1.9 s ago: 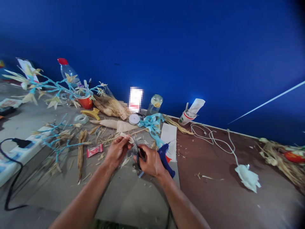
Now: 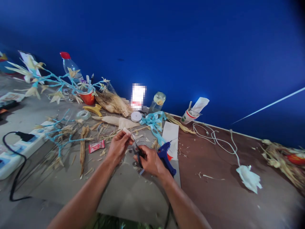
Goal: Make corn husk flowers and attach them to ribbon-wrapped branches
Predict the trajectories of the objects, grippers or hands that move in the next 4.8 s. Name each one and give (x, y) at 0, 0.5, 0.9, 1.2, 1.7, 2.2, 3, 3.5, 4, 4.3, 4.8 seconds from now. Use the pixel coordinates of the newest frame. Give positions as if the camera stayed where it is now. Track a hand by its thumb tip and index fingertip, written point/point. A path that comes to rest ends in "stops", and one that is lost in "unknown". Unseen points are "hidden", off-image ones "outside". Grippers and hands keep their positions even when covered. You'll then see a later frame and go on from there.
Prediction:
black-handled scissors: (138, 149) (138, 149) (138, 150) (146, 145) (153, 138) (155, 137) (143, 145) (138, 147) stops
small pale corn husk piece: (128, 132) (128, 132) (128, 133) (128, 132) (139, 140) (138, 138) (137, 134) stops
left hand: (132, 134)/(130, 136) (132, 133)/(129, 136) (131, 133)/(129, 136) (132, 134)/(129, 136) (141, 141)/(140, 142) (141, 144)/(141, 141) (137, 138)/(135, 141) stops
right hand: (135, 156)/(135, 152) (135, 157)/(134, 153) (137, 156)/(135, 153) (139, 150)/(142, 143) (146, 143)/(151, 135) (149, 142)/(152, 134) (139, 152)/(140, 142) (136, 154)/(135, 146) stops

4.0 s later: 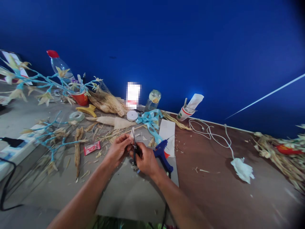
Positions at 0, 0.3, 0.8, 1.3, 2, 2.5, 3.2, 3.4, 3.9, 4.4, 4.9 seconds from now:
black-handled scissors: (135, 146) (134, 146) (134, 146) (135, 146) (138, 146) (135, 146) (136, 146) (137, 147) (135, 146) (141, 145) (144, 131)
left hand: (134, 138)/(132, 142) (134, 137)/(132, 142) (134, 137)/(132, 143) (134, 138)/(132, 143) (133, 138)/(131, 141) (133, 138)/(132, 142) (133, 138)/(131, 142) (133, 138)/(130, 142) (133, 138)/(131, 143) (133, 137)/(130, 141) (131, 137)/(131, 136)
right hand: (132, 153)/(132, 146) (132, 153)/(131, 146) (133, 152)/(131, 147) (133, 152)/(132, 146) (134, 152)/(134, 147) (133, 153)/(132, 147) (133, 152)/(133, 148) (133, 153)/(133, 148) (133, 153)/(132, 147) (136, 148)/(137, 144) (144, 137)/(146, 130)

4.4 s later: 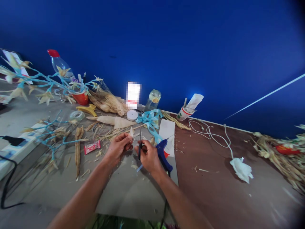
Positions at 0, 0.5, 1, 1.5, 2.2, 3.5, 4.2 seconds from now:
black-handled scissors: (141, 144) (143, 131) (146, 130) (149, 130) (153, 132) stops
small pale corn husk piece: (131, 132) (131, 133) (132, 133) (133, 134) (120, 132) (133, 134) (138, 138)
left hand: (133, 137)/(130, 140) (131, 136)/(131, 135) (130, 135)/(130, 135) (132, 136)/(130, 137) (124, 131)/(124, 133) (134, 137)/(134, 138) (138, 139)/(137, 142)
right hand: (136, 147)/(137, 144) (144, 137)/(146, 130) (145, 137)/(147, 137) (135, 135)/(134, 133) (128, 153)/(128, 155) (134, 142)/(131, 145) (140, 135)/(139, 136)

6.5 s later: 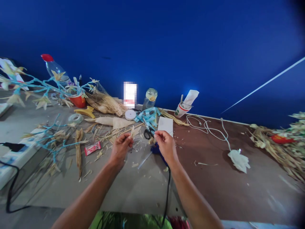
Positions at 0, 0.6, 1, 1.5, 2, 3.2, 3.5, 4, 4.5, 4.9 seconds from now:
blue hot glue gun: (157, 149) (159, 147) (170, 142) (144, 145) stops
small pale corn husk piece: (133, 132) (130, 129) stops
left hand: (133, 136)/(133, 137) (130, 134)/(129, 134) stops
right hand: (156, 134)/(155, 134) (159, 156)/(162, 151) (167, 148)/(164, 141) (140, 150)/(140, 146) (139, 151)/(140, 151) stops

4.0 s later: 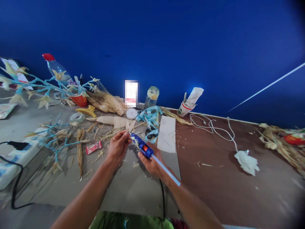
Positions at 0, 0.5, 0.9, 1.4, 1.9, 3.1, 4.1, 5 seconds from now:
blue hot glue gun: (144, 147) (145, 147) (146, 146) (146, 145) (145, 147) (144, 148) (149, 144) (150, 144)

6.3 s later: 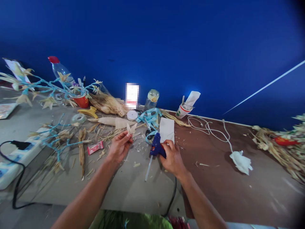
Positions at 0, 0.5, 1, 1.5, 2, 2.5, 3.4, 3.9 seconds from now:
small pale corn husk piece: (131, 129) (132, 130) (134, 130) (135, 131) (136, 132) (136, 133) (136, 136) (136, 136)
left hand: (131, 134)/(129, 134) (131, 135)/(129, 134) (133, 136)/(131, 135) (134, 137)/(133, 136) (135, 137)/(133, 136) (136, 138)/(134, 137) (138, 140)/(134, 139) (137, 139)/(134, 139)
right hand: (161, 153)/(160, 145) (159, 154)/(159, 146) (151, 141)/(146, 139) (136, 136)/(136, 137) (139, 135)/(138, 135) (137, 136)/(138, 136) (136, 138)/(138, 138) (138, 135)/(139, 134)

